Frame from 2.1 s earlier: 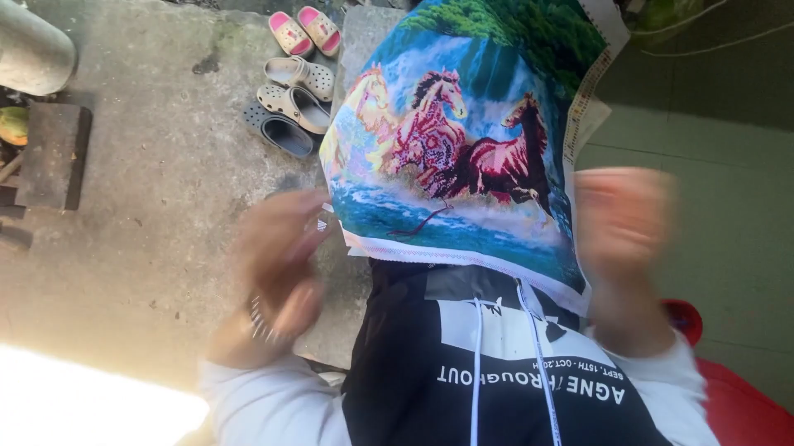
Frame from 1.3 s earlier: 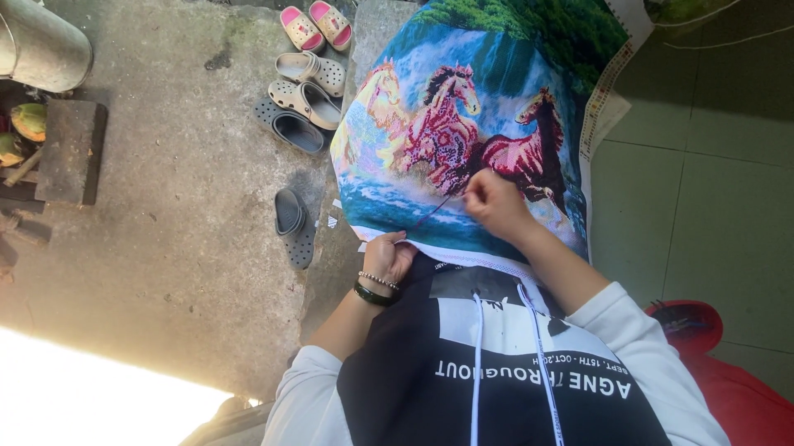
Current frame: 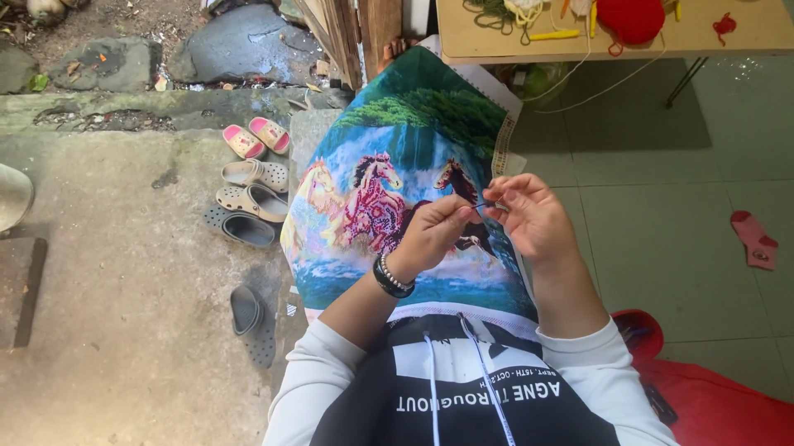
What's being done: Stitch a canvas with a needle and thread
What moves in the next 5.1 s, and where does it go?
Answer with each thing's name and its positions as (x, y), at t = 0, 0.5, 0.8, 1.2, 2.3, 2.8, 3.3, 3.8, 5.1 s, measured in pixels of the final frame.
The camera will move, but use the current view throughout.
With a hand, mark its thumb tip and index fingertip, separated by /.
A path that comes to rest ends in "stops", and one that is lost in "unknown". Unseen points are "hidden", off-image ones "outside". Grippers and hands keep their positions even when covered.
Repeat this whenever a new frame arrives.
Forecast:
horse-print cross-stitch canvas: (407, 192) (413, 172) (413, 189) (402, 203) (407, 204) (409, 208) (424, 204) (430, 207) (429, 208)
needle with red thread: (484, 204) (509, 225) (487, 252) (477, 253) (412, 250) (440, 275) (476, 294) (529, 214) (549, 239)
left hand: (467, 208)/(478, 218) (397, 267)/(389, 253) (368, 290)/(359, 285) (498, 264)/(495, 194) (337, 290)/(358, 307) (380, 294)/(381, 284) (439, 258)/(451, 256) (420, 288)/(446, 288) (435, 267)/(453, 252)
right hand: (506, 189)/(505, 185) (594, 194)/(591, 196) (556, 252)/(546, 250) (529, 231)/(519, 218) (414, 255)/(419, 242) (450, 272)/(449, 276) (483, 294)/(483, 300) (542, 188)/(545, 196) (556, 211)/(559, 219)

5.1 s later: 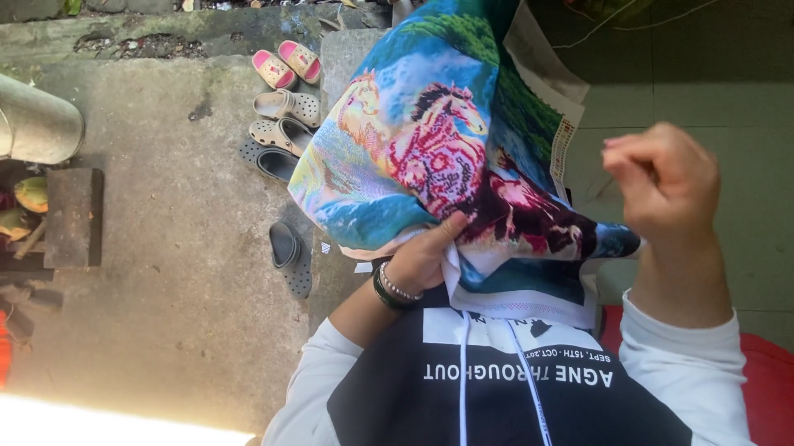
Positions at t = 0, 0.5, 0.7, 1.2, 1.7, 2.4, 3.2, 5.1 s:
needle with red thread: (605, 181) (661, 148) (534, 214) (499, 219) (497, 219) (496, 220) (493, 222) (698, 140)
left hand: (461, 215)/(482, 200) (480, 211)/(484, 200) (497, 202)/(494, 209) (497, 203)/(489, 199) (497, 204)/(489, 195) (494, 210)/(489, 206) (489, 214)/(486, 221) (490, 211)/(479, 210)
right hand: (610, 156)/(612, 165) (702, 113)/(714, 89) (559, 209)/(542, 211) (509, 222)/(503, 215) (507, 221)/(500, 217) (509, 221)/(501, 219) (503, 218)/(497, 221) (743, 171)/(731, 175)

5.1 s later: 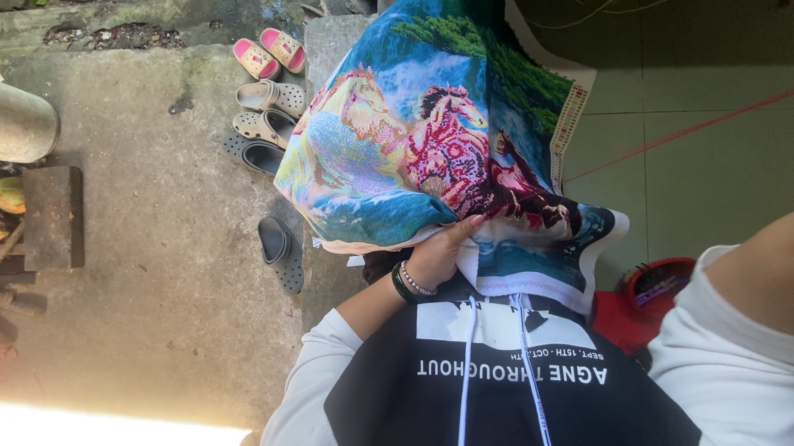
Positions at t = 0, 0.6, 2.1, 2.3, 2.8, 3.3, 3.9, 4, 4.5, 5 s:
horse-print cross-stitch canvas: (454, 141) (451, 145) (446, 147) (445, 145) (445, 144) (445, 141) (448, 142) (448, 142) (440, 146) (437, 145)
needle with red thread: (695, 129) (505, 209) (575, 234) (656, 250) (487, 222) (483, 218) (485, 221) (486, 221) (485, 218) (479, 217)
left hand: (483, 205)/(472, 203) (491, 203)/(485, 198) (463, 230)/(474, 225) (463, 229)/(464, 222) (476, 203)/(477, 213) (475, 212)/(474, 206) (479, 226)/(477, 208) (478, 231)/(477, 213) (475, 225)/(473, 209) (484, 207)/(478, 199)
right hand: (740, 160)/(728, 164) (513, 211)/(510, 214) (614, 244)/(611, 237) (667, 251)/(681, 268) (497, 225)/(490, 220) (494, 222)/(485, 217) (496, 219)/(487, 217) (498, 217)/(488, 216) (493, 209)/(483, 215) (487, 212)/(480, 213)

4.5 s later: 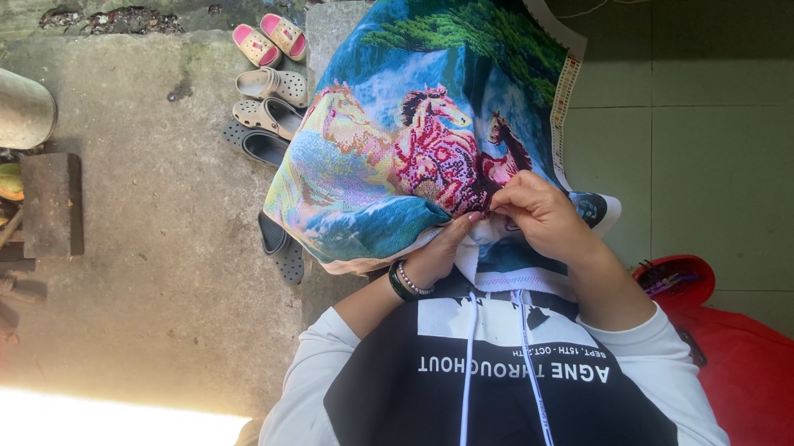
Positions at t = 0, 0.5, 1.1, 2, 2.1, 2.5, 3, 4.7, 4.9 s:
needle with red thread: (489, 211) (483, 210) (505, 183) (481, 204) (481, 204) (480, 204) (483, 207) hidden (732, 160)
left hand: (479, 217)/(477, 201) (489, 200)/(482, 190) (475, 200)/(467, 189) (471, 186)/(465, 187) (473, 186)/(466, 186) (480, 191)/(472, 188) (479, 189)/(473, 192) (464, 197)/(467, 178) (466, 197)/(467, 179)
right hand: (497, 201)/(487, 207) (492, 204)/(484, 206) (556, 174)/(548, 175) (494, 206)/(487, 203) stops

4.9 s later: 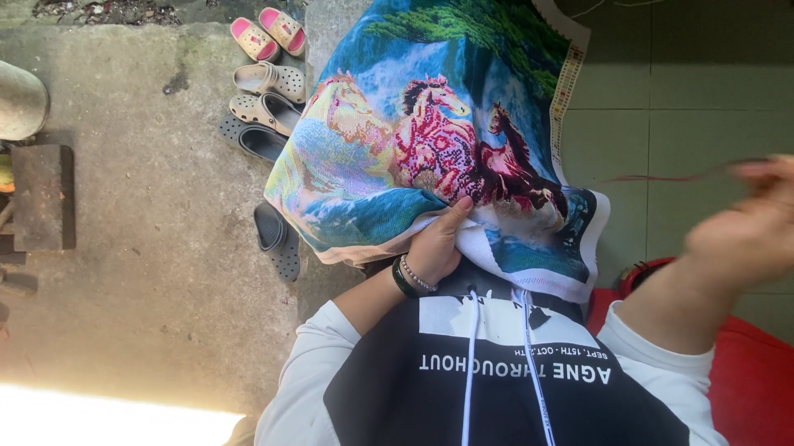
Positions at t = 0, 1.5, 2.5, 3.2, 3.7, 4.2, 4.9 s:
needle with red thread: (732, 165) (488, 212) (488, 209) (609, 209) (573, 216) (483, 206) (486, 210)
left hand: (467, 198)/(468, 180) (481, 198)/(479, 197) (482, 199)/(483, 200) (463, 199)/(456, 177) (471, 188)/(462, 198) (467, 194)/(457, 192) (474, 202)/(465, 196)
right hand: outside/(763, 164) (501, 207)/(492, 210) (494, 208)/(491, 210) (714, 219)/(706, 219) (615, 186)/(610, 178) (494, 208)/(486, 207) (499, 207)/(491, 207)

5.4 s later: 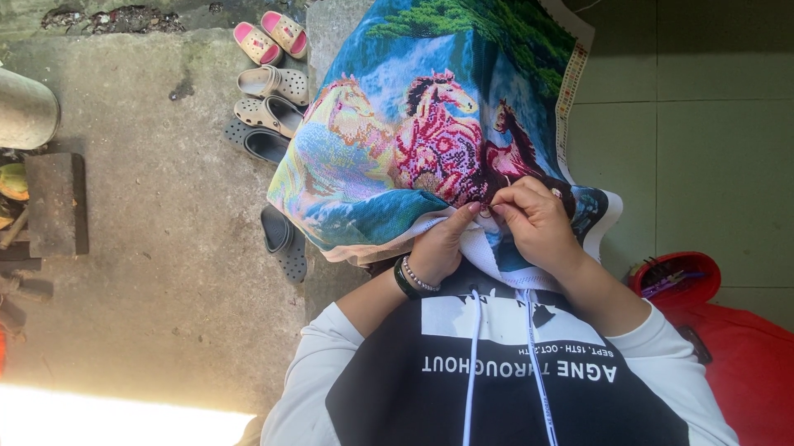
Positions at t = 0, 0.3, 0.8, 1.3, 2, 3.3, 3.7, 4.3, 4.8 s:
needle with red thread: (489, 206) (489, 199) (546, 217) (667, 368) (482, 201) (485, 205) stops
left hand: (478, 202)/(471, 196) (480, 206)/(474, 199) (457, 234)/(464, 192) (466, 181)/(463, 182) (465, 189)/(456, 176) (468, 193)/(455, 177) (469, 194)/(460, 182) (465, 189)/(466, 187) (467, 188)/(463, 195)
right hand: (499, 199)/(490, 204) (504, 200)/(493, 197) (606, 217)/(602, 207) (615, 320)/(633, 342) (494, 205)/(487, 201) (493, 206)/(490, 206) (493, 207)/(490, 207) (492, 200)/(488, 204) (490, 201)/(486, 209)

